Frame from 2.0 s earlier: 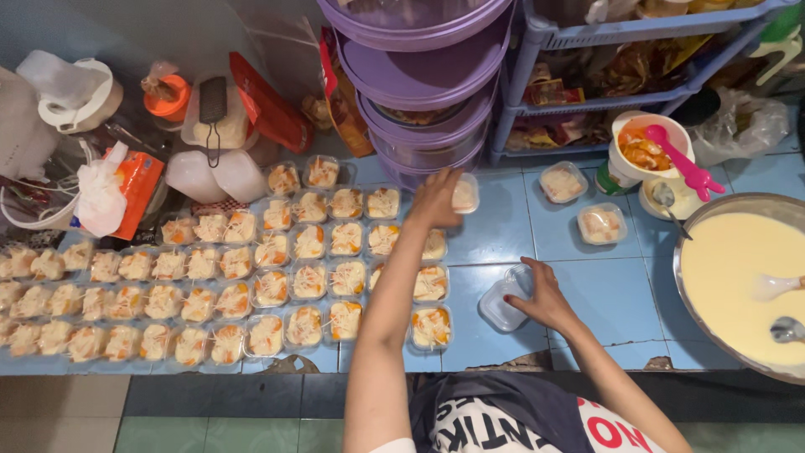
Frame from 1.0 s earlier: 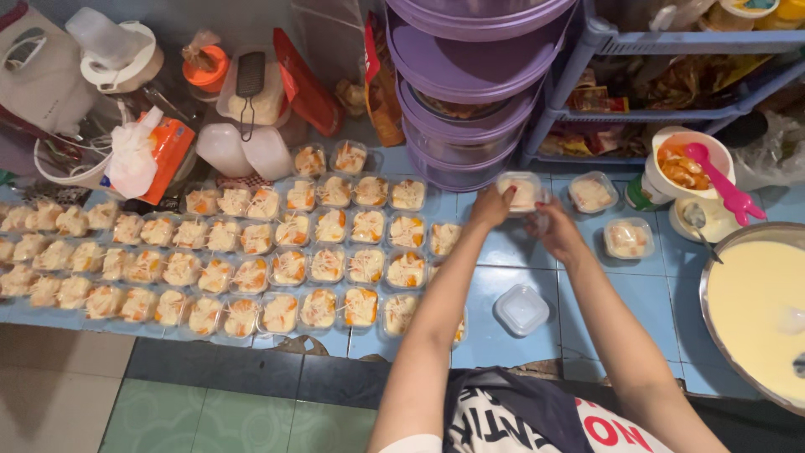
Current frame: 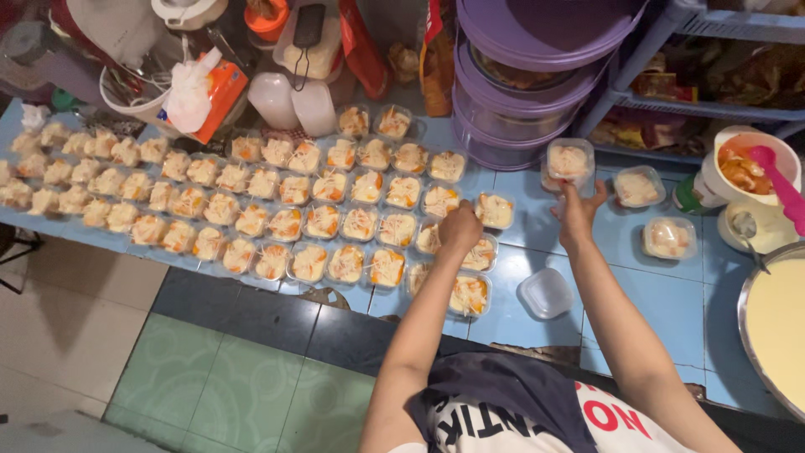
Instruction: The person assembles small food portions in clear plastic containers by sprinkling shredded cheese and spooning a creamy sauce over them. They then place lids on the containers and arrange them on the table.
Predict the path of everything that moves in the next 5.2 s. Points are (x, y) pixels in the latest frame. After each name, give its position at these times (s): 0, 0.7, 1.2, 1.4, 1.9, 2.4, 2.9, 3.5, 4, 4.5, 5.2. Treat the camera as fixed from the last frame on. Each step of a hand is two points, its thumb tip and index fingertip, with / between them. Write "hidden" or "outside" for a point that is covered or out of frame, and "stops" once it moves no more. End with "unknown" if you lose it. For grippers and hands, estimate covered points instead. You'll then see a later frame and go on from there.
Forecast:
small clear food container: (494, 210) (528, 219) (520, 219) (519, 220) (563, 204) stops
small clear food container: (447, 166) (447, 166) (447, 166) (447, 166) (462, 168) (478, 170) (563, 258) (540, 273) (534, 263) (502, 184) (502, 184)
small clear food container: (478, 253) (478, 253) (478, 253) (478, 253) (478, 253) (478, 253) (478, 253) (478, 253) (478, 253) (478, 253) (517, 271)
clear square plastic lid: (570, 198) (534, 216) (520, 217) (519, 217) (563, 203) stops
clear square plastic lid: (545, 293) (545, 293) (545, 293) (545, 293) (545, 293) (554, 284) (591, 283) (543, 271) (535, 261) (502, 183) (502, 183)
left hand: (470, 215)/(467, 210) (507, 220)/(512, 209) (512, 213)/(516, 212) (513, 213)/(514, 212) (469, 171)/(443, 138) (485, 189)/(474, 144) (568, 282)/(557, 225) (530, 258)/(531, 256) (525, 262)/(524, 252) (471, 291)/(470, 286) (455, 312)/(451, 308)
right hand: (565, 184)/(597, 181) (533, 245)/(534, 197) (509, 229)/(510, 195) (512, 227)/(511, 196) (530, 277)/(548, 230) (543, 299)/(559, 257) (582, 294)/(609, 256) (540, 291)/(540, 243) (537, 290)/(530, 253) (501, 268)/(477, 222) (530, 298)/(537, 242)

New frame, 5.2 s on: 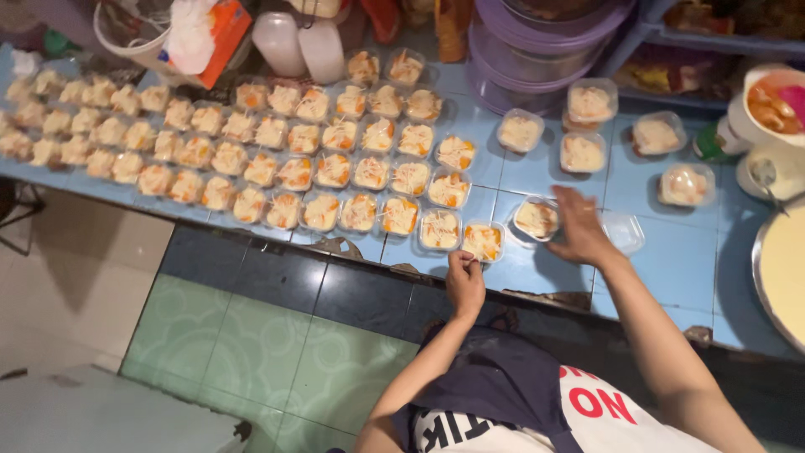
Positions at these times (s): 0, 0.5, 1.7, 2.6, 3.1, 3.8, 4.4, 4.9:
small clear food container: (536, 219) (547, 221) (539, 202) (678, 231) (694, 234) stops
small clear food container: (482, 242) (482, 240) (482, 240) (482, 240) (480, 246) (504, 236) (496, 229) (521, 119)
clear square plastic lid: (621, 233) (614, 226) (540, 198) (679, 229) (697, 233) stops
clear square plastic lid: hidden hidden (625, 227) (625, 227) (600, 230) (503, 231) (496, 225) (521, 116)
left hand: (473, 261)/(469, 258) (531, 257)/(529, 244) (533, 202)/(524, 190) (555, 255)/(555, 246) (487, 278)/(467, 264) (485, 243)/(491, 229) (493, 229)/(492, 223) (494, 215)/(491, 209)
right hand: (549, 246)/(558, 189) (594, 242)/(627, 200) (533, 230)/(535, 191) (654, 232)/(702, 206) (582, 240)/(617, 202) (513, 265)/(494, 222) (501, 247)/(479, 209) (516, 147)/(509, 102)

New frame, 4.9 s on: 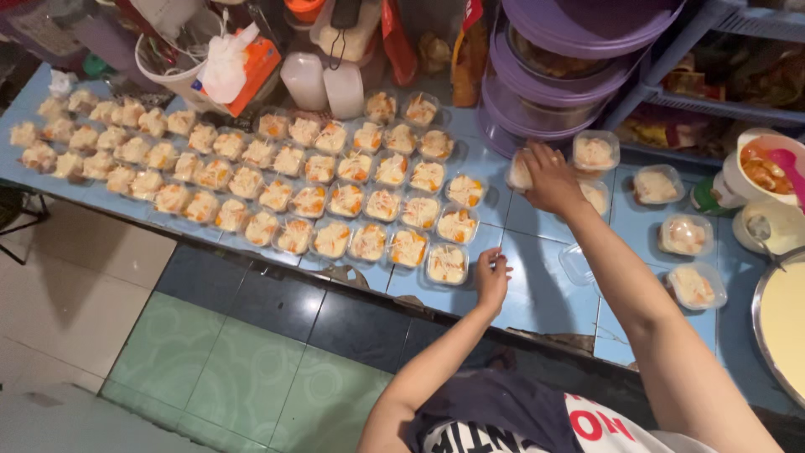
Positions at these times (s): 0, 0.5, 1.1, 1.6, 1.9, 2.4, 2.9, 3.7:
small clear food container: (533, 167) (538, 161) (553, 170) stops
small clear food container: (457, 225) (457, 225) (457, 225) (460, 223) (462, 228) (489, 246) (498, 256) (503, 269)
clear square plastic lid: (533, 165) (539, 156) (554, 167) stops
clear square plastic lid: (577, 264) (577, 264) (577, 264) (577, 257) (558, 269) (561, 270) (523, 259) (506, 266)
left hand: (502, 256)/(499, 249) (527, 149)/(521, 143) (545, 158)/(525, 157) (488, 229)/(455, 205) (480, 241)/(448, 202) (503, 261)/(488, 209) (497, 216)/(474, 216) (503, 251)/(498, 245)
right hand: (526, 193)/(521, 151) (527, 194)/(537, 156) (603, 204)/(628, 190) (559, 274)/(577, 239) (542, 269)/(569, 239) (545, 270)/(574, 242) (510, 273)/(525, 233) (501, 287)/(502, 241)

